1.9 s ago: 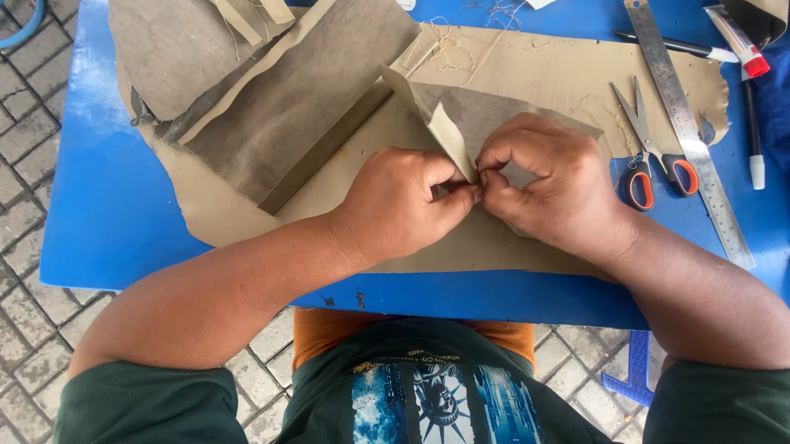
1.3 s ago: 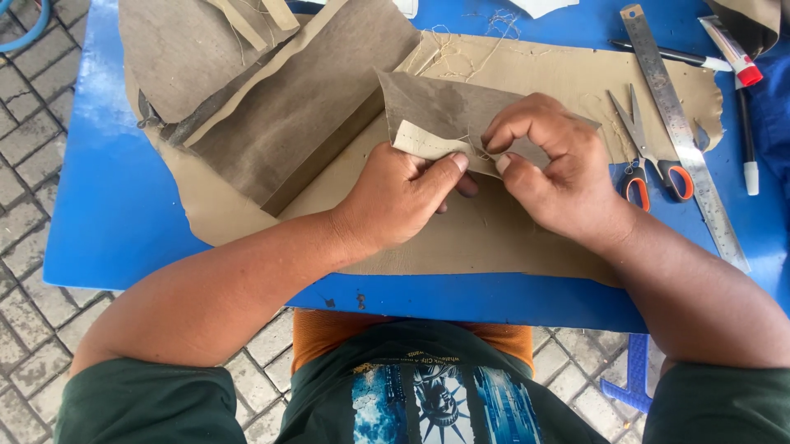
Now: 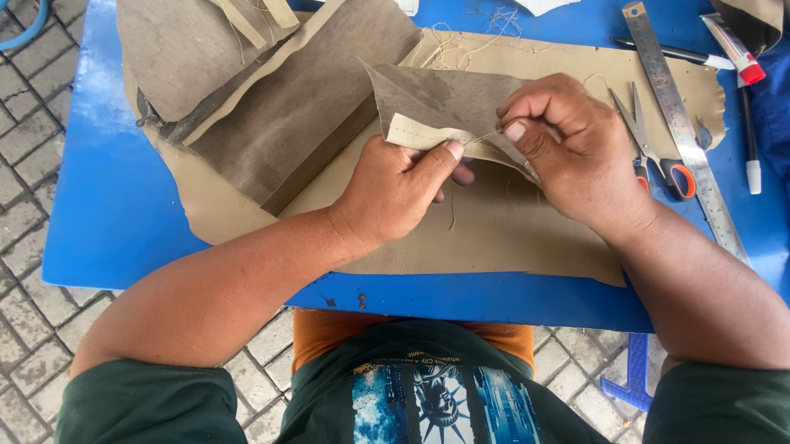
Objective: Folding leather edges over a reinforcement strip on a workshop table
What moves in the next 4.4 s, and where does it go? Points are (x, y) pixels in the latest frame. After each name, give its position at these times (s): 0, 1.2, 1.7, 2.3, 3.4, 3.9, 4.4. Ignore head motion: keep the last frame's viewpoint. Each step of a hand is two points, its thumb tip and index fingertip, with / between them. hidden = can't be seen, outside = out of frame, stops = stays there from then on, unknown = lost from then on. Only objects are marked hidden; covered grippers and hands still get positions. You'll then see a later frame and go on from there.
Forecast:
left hand: (454, 146)/(471, 153) (451, 152)/(462, 179) (470, 170)/(446, 192) (470, 172)/(431, 197) (473, 157)/(470, 187) (466, 164)/(445, 194) (461, 147)/(443, 191)
right hand: (507, 119)/(507, 125) (564, 80)/(552, 84) (492, 153)/(483, 154) (490, 160)/(497, 158) (498, 146)/(501, 155) (497, 151)/(500, 159) (491, 145)/(492, 133)

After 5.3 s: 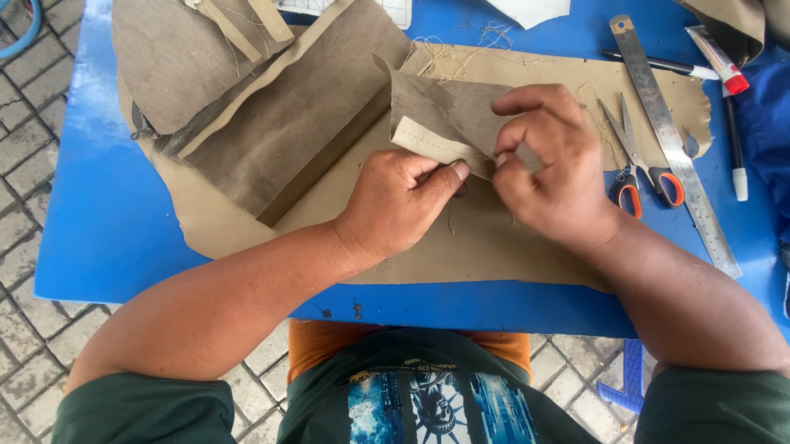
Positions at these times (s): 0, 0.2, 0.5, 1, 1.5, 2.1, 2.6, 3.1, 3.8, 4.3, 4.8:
beige leather piece with folded stitched edge: (475, 127) (474, 128) (475, 121) (479, 132) (470, 125) (468, 118) (474, 127) (473, 124) (469, 109) (475, 156) (474, 154)
left hand: (463, 169)/(452, 197) (457, 161)/(457, 187) (457, 165)/(453, 191) (463, 173)/(464, 198) (461, 166)/(459, 194) (458, 165)/(424, 198) (458, 162)/(455, 191) (456, 156)/(457, 185) (440, 130)/(445, 157) (456, 170)/(431, 187) (439, 141)/(427, 167)
right hand: (515, 155)/(502, 157) (531, 136)/(521, 135) (484, 161)/(480, 149) (500, 135)/(505, 134) (513, 137)/(509, 142) (480, 156)/(473, 152) (521, 116)/(516, 117) (541, 103)/(524, 104) (499, 126)/(494, 107) (495, 190)/(479, 166) (493, 132)/(497, 128)

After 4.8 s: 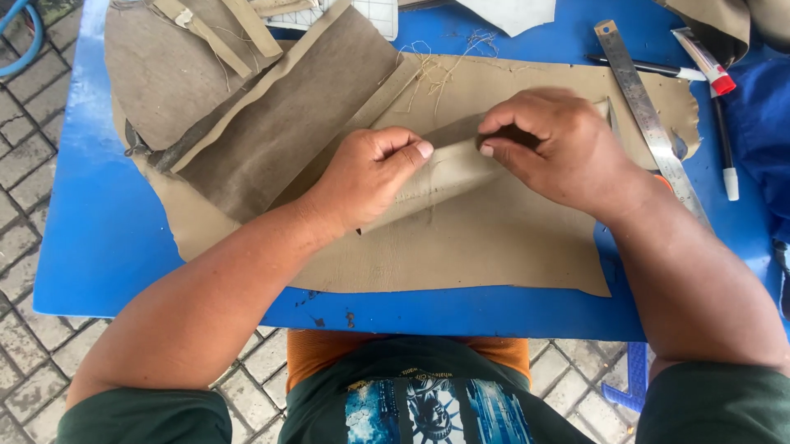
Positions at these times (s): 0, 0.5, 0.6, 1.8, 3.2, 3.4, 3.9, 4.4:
beige leather piece with folded stitched edge: (463, 163) (460, 186) (460, 190) (463, 111) (451, 108) (444, 97) (438, 122) (446, 127)
left hand: (429, 150)/(417, 176) (454, 191)/(429, 161) (453, 202)/(432, 165) (401, 127)/(393, 75) (426, 144)/(399, 165) (399, 134)/(395, 134) (440, 168)/(429, 176) (437, 167)/(425, 173)
right hand: (481, 141)/(484, 137) (473, 176)/(467, 167) (469, 178)/(463, 169) (523, 97)/(534, 70) (476, 158)/(465, 141) (430, 230)/(415, 223) (465, 164)/(467, 150) (462, 213)/(461, 219)

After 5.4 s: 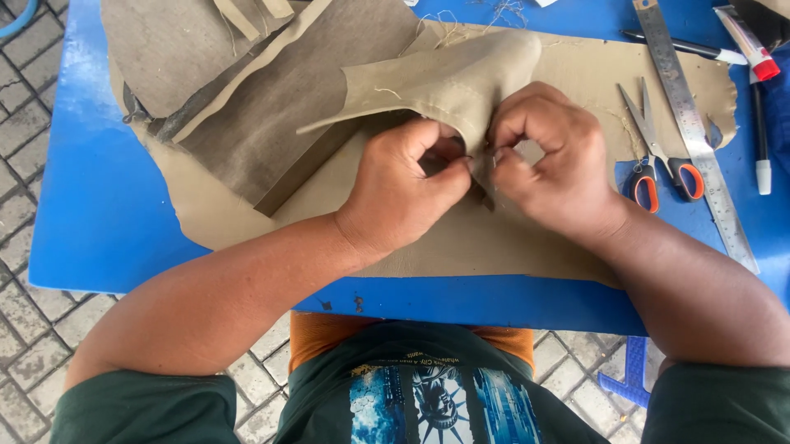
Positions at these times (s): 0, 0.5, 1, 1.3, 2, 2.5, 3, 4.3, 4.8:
beige leather piece with folded stitched edge: (459, 92) (458, 90) (459, 84) (458, 86) (459, 86) (457, 87) (467, 95) (462, 85) (459, 108)
left hand: (461, 160)/(462, 152) (465, 160)/(467, 141) (466, 150)/(461, 129) (465, 161)/(468, 137) (460, 149)/(459, 124) (457, 162)/(458, 133) (453, 151)/(455, 129) (454, 153)/(453, 131) (445, 168)/(438, 153)
right hand: (510, 152)/(504, 156) (499, 147)/(497, 153) (498, 143)/(491, 146) (500, 156)/(497, 162) (486, 148)/(481, 151) (483, 161)/(483, 165) (505, 134)/(504, 130) (477, 150)/(479, 149) (490, 147)/(485, 144)

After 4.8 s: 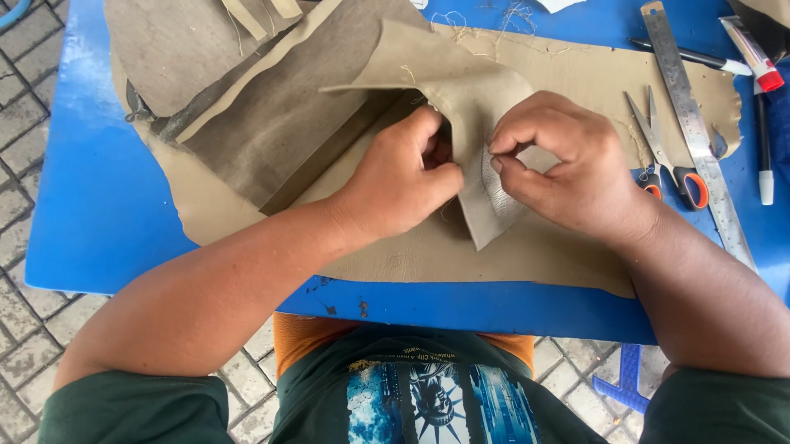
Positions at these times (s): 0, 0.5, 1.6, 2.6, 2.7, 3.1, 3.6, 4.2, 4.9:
beige leather piece with folded stitched edge: (469, 111) (480, 121) (489, 123) (496, 140) (494, 137) (492, 129) (478, 88) (473, 89) (480, 102)
left hand: (452, 170)/(446, 155) (452, 179)/(463, 154) (469, 175)/(467, 144) (461, 176)/(470, 141) (458, 175)/(470, 139) (477, 160)/(473, 136) (476, 153)/(468, 134) (484, 176)/(461, 175) (476, 167)/(451, 161)
right hand: (498, 150)/(494, 148) (524, 147)/(507, 144) (479, 162)/(477, 169) (542, 111)/(545, 121) (538, 119)/(543, 119) (510, 212)/(492, 226) (505, 155)/(502, 141) (500, 164)/(493, 160) (517, 148)/(508, 147)

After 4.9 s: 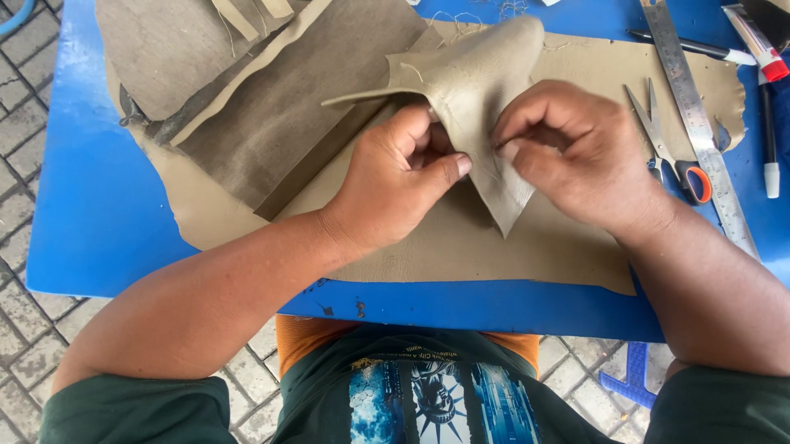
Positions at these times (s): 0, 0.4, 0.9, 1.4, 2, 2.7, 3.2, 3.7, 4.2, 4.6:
beige leather piece with folded stitched edge: (472, 99) (465, 88) (456, 85) (469, 105) (463, 212) (455, 223) (449, 218) (440, 210) (458, 137) (480, 105)
left hand: (470, 165)/(444, 159) (473, 171)/(462, 151) (463, 167)/(463, 137) (458, 160)/(457, 130) (432, 177)/(417, 183) (453, 164)/(458, 176) (450, 135)/(431, 165) (444, 126)/(409, 160) (396, 64)/(399, 78) (472, 162)/(468, 162)
right hand: (511, 144)/(501, 143) (484, 162)/(486, 163) (485, 163)/(487, 166) (517, 113)/(514, 119) (485, 184)/(499, 78) (492, 135)/(492, 104) (502, 146)/(500, 152) (494, 170)/(490, 174) (503, 135)/(508, 72) (520, 125)/(526, 127)

